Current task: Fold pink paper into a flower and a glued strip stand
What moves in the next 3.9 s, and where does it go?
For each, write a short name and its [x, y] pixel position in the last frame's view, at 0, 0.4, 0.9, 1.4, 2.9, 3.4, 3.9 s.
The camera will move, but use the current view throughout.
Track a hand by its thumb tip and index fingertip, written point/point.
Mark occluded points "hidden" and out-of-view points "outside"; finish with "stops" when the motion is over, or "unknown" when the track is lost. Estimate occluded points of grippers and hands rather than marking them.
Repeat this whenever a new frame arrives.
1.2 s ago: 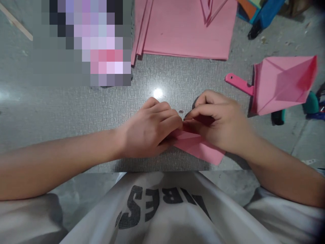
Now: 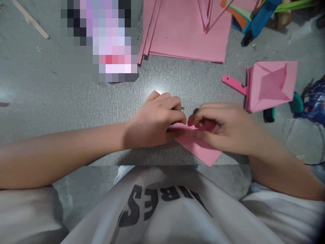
partly folded pink paper: [198, 142] [196, 140] [195, 139] [196, 145] [196, 131] [201, 125] [196, 117]
left hand: [184, 128]/[181, 125] [178, 125]/[179, 123] [169, 128]/[175, 118] [182, 131]/[178, 132] [185, 114]/[179, 118] [188, 105]/[171, 118] [183, 113]/[171, 111]
right hand: [190, 128]/[194, 128] [189, 129]/[196, 131] [184, 132]/[188, 118] [184, 133]/[201, 137] [188, 133]/[194, 134] [192, 134]/[220, 134] [198, 120]/[201, 102]

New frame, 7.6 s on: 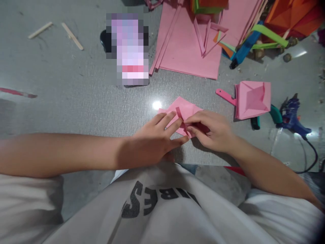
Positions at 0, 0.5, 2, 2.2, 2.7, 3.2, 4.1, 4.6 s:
partly folded pink paper: [182, 115] [182, 115] [186, 114] [185, 114] [185, 113] [187, 111] [188, 111] [190, 113]
left hand: [173, 154]/[188, 136] [171, 155]/[188, 136] [172, 156]/[189, 132] [172, 156]/[190, 131] [171, 156]/[190, 131] [179, 133]/[176, 121] [176, 129]/[184, 113] [175, 131]/[183, 115]

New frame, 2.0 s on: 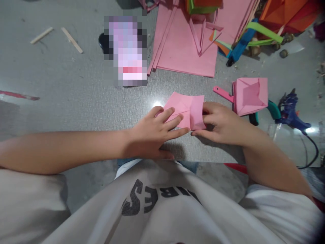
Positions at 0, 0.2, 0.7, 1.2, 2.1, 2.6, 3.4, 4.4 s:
partly folded pink paper: [184, 112] [183, 112] [183, 111] [185, 110] [186, 110] [188, 111] stops
left hand: [172, 154]/[188, 130] [172, 154]/[188, 129] [171, 154]/[189, 129] [177, 131]/[174, 119] [175, 127]/[182, 111] [174, 129]/[181, 113] [175, 129]/[191, 123] [178, 129]/[181, 120]

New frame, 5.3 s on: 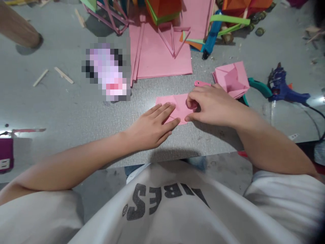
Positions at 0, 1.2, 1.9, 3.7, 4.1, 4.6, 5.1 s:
partly folded pink paper: [178, 108] [175, 109] [175, 112] [166, 105] [168, 110] [170, 112] [171, 111]
left hand: [169, 131]/[179, 120] [170, 134]/[174, 114] [172, 134]/[164, 116] [158, 118]/[162, 91] [160, 123]/[167, 107] [162, 126]/[171, 102] [168, 126]/[170, 96]
right hand: [184, 115]/[190, 109] [177, 112]/[171, 96] [189, 121]/[195, 117] [184, 120]/[164, 122] [186, 126]/[167, 130] [185, 128]/[167, 131] [184, 128]/[168, 130]

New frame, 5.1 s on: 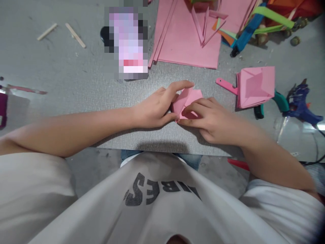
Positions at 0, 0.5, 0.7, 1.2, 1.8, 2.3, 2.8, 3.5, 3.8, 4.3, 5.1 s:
left hand: [180, 119]/[192, 86] [181, 116]/[176, 114] [181, 115]/[176, 113] [182, 114]/[176, 112] [181, 116]/[181, 107] [179, 113]/[177, 110] [177, 112]/[177, 110] [181, 111]/[175, 110] [180, 111]/[177, 107] [184, 106]/[175, 105] [176, 104]/[176, 101]
right hand: [194, 124]/[178, 123] [194, 108]/[193, 89] [190, 105]/[190, 93] [189, 111]/[192, 81] [184, 110]/[185, 82] [182, 104]/[191, 89] [186, 108]/[183, 111] [184, 109]/[186, 86] [187, 103]/[186, 103] [186, 102]/[183, 104] [188, 101]/[189, 106]

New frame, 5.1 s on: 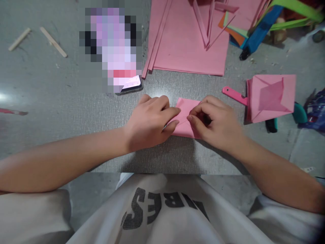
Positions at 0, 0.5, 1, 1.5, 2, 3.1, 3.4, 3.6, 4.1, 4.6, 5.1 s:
partly folded pink paper: [185, 118] [183, 117] [185, 121] [189, 133] [194, 142] [197, 144] [199, 146] [198, 146] [195, 137] stops
left hand: [176, 119]/[176, 114] [171, 120]/[179, 103] [175, 125]/[168, 119] [178, 132]/[183, 113] [179, 138]/[192, 137] [178, 143]/[203, 146] [186, 151]/[197, 145] [187, 147]/[191, 140] [192, 137]/[185, 130] [186, 124]/[180, 123] [191, 135]/[187, 117]
right hand: [189, 116]/[191, 120] [189, 115]/[185, 114] [187, 121]/[187, 99] [186, 130]/[198, 125] [201, 147]/[198, 148] [203, 142]/[199, 146] [198, 147]/[205, 154] [194, 150]/[208, 151] [183, 139]/[189, 133] [186, 138]/[195, 135] [186, 138]/[195, 135]

